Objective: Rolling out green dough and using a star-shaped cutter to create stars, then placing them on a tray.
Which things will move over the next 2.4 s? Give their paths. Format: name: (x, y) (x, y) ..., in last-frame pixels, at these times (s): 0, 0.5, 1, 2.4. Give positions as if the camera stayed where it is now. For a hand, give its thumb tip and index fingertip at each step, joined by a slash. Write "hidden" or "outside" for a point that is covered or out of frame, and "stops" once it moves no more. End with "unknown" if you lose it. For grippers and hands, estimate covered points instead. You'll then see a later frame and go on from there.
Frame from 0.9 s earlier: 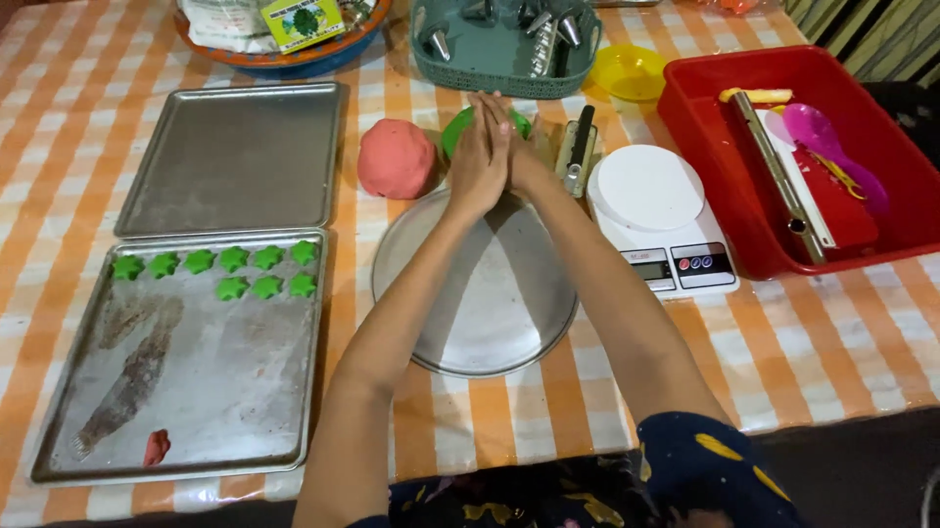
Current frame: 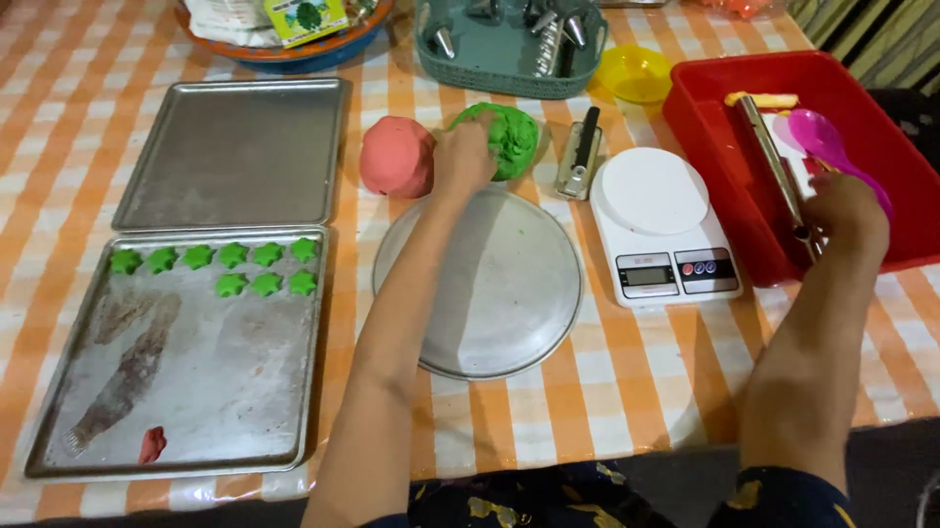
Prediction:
white plastic spatula: (796, 166) (796, 178) (837, 75) (513, 171)
steel rolling pin: (778, 173) (752, 166) stops
left hand: (485, 151)/(490, 117) (476, 165)/(480, 117) (488, 175)/(476, 126) (469, 167)/(472, 157)
right hand: (813, 218)/(803, 194) (796, 226)/(805, 224) (832, 141)/(860, 91) (539, 199)/(532, 186)

